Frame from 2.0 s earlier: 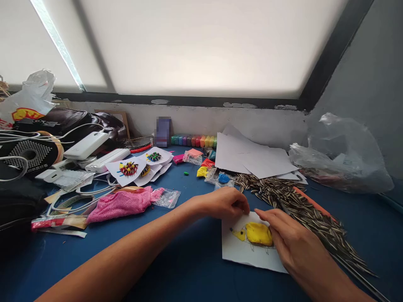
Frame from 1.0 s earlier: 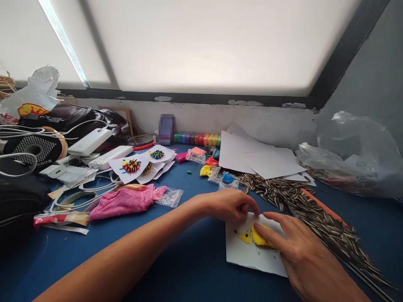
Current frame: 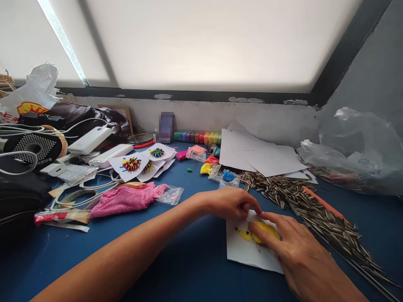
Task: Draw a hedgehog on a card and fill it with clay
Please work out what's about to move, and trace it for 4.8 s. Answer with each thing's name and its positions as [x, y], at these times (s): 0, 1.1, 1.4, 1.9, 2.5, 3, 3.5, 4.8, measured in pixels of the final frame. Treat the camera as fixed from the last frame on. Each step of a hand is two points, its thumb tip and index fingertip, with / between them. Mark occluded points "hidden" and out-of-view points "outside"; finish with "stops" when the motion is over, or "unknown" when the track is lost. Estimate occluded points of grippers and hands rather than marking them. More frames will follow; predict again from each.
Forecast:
right hand: [276, 242]/[249, 226] [293, 258]/[255, 237] [284, 260]/[253, 239] [292, 260]/[259, 240] [282, 259]/[253, 242] [286, 256]/[256, 234] [281, 253]/[249, 232] [270, 237]/[255, 223]

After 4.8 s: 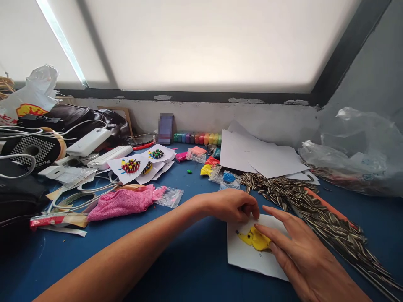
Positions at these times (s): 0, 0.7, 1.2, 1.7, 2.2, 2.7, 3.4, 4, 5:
left hand: [243, 218]/[257, 221] [243, 220]/[249, 215] [245, 220]/[249, 215] [243, 219]/[249, 216] [244, 219]/[255, 216] [243, 218]/[256, 219] stops
right hand: [272, 241]/[256, 226] [271, 242]/[249, 229] [276, 239]/[252, 229] [275, 242]/[250, 229] [280, 242]/[252, 233] [271, 235]/[260, 221] [264, 232]/[259, 235] [262, 230]/[253, 229] [261, 230]/[250, 232]

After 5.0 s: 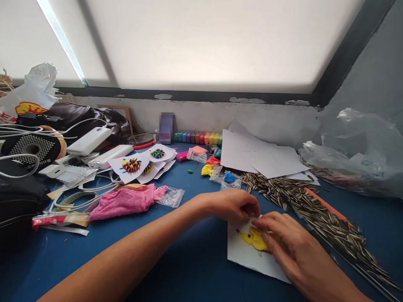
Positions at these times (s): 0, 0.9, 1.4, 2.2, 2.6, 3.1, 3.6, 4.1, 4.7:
flattened yellow clay piece: [261, 241] [263, 242] [263, 242] [265, 244] [264, 246] [262, 258] [263, 249] [264, 262] [282, 228]
left hand: [244, 217]/[258, 219] [244, 218]/[258, 219] [242, 217]/[257, 220] [243, 219]/[257, 219] [243, 220]/[258, 219] [243, 219]/[257, 220] [243, 219]/[258, 220] [244, 219]/[258, 220] [278, 215]/[279, 208]
right hand: [263, 230]/[251, 232] [270, 230]/[251, 229] [270, 237]/[257, 241] [264, 242]/[264, 248] [266, 249]/[263, 252] [272, 262]/[269, 275] [264, 254]/[260, 255] [262, 260]/[260, 273] [279, 217]/[274, 220]

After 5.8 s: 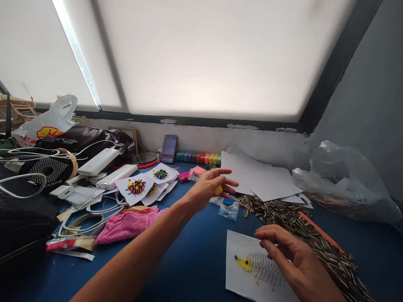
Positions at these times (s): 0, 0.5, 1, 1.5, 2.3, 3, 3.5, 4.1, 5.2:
flattened yellow clay piece: [219, 190] [211, 194] [204, 197] [199, 199] stops
small plastic bag of red clay: [212, 183] [212, 183] [212, 183] [212, 183] [209, 176] [265, 221] [261, 219] [275, 222] [277, 228]
left hand: [229, 175]/[232, 173] [213, 176]/[216, 178] [207, 201]/[208, 204] [211, 168]/[212, 174] [205, 176]/[204, 173] [264, 214]/[261, 214] [260, 211]/[259, 210] [276, 222]/[265, 226] [282, 226]/[269, 236]
right hand: [262, 239]/[254, 237] [262, 239]/[255, 239] [263, 244]/[255, 244] [262, 245]/[255, 243] [264, 244]/[255, 243] [280, 222]/[271, 228] [279, 224]/[268, 221] [278, 226]/[275, 230] [281, 227]/[272, 241]

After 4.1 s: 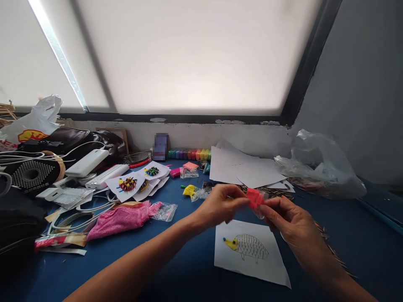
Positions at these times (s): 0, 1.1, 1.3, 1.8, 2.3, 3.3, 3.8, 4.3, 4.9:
small plastic bag of red clay: [256, 200] [256, 204] [255, 205] [255, 206] [254, 206] [258, 205] [251, 203] [249, 200] [245, 200]
left hand: [256, 201]/[248, 206] [260, 203]/[251, 213] [257, 204]/[251, 215] [257, 205]/[250, 214] [252, 204]/[248, 214] [257, 208]/[254, 218] [248, 196]/[238, 189] [249, 200]/[249, 187] [250, 206]/[250, 200]
right hand: [257, 203]/[257, 209] [259, 203]/[254, 218] [259, 203]/[252, 216] [254, 207]/[250, 214] [255, 207]/[249, 213] [257, 205]/[261, 219] [259, 204]/[266, 208] [260, 205]/[260, 196] [256, 207]/[252, 195]

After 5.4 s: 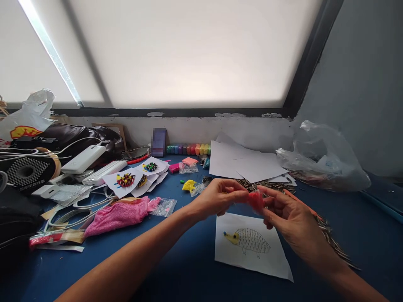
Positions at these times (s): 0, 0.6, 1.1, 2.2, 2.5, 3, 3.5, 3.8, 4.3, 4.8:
small plastic bag of red clay: [254, 200] [250, 197] [250, 198] [251, 202] [250, 204] [253, 207] [247, 205] stops
red clay piece: hidden hidden hidden [269, 209] [271, 206] [269, 207] [268, 209] [269, 209] [267, 205] [278, 206]
left hand: [252, 195]/[248, 198] [249, 191]/[240, 192] [251, 196]/[252, 198] [258, 207]/[248, 206] [259, 210]/[245, 207] [261, 213]/[252, 217] [256, 210]/[243, 208] [254, 209]/[243, 209] [251, 208]/[245, 210] [255, 209]/[245, 209]
right hand: [254, 204]/[251, 189] [256, 201]/[261, 206] [257, 204]/[257, 205] [253, 207]/[260, 211] [258, 208]/[261, 208] [253, 206]/[259, 208] [250, 210]/[256, 212] [251, 210]/[261, 213] [262, 198]/[259, 202] [257, 202]/[262, 210]

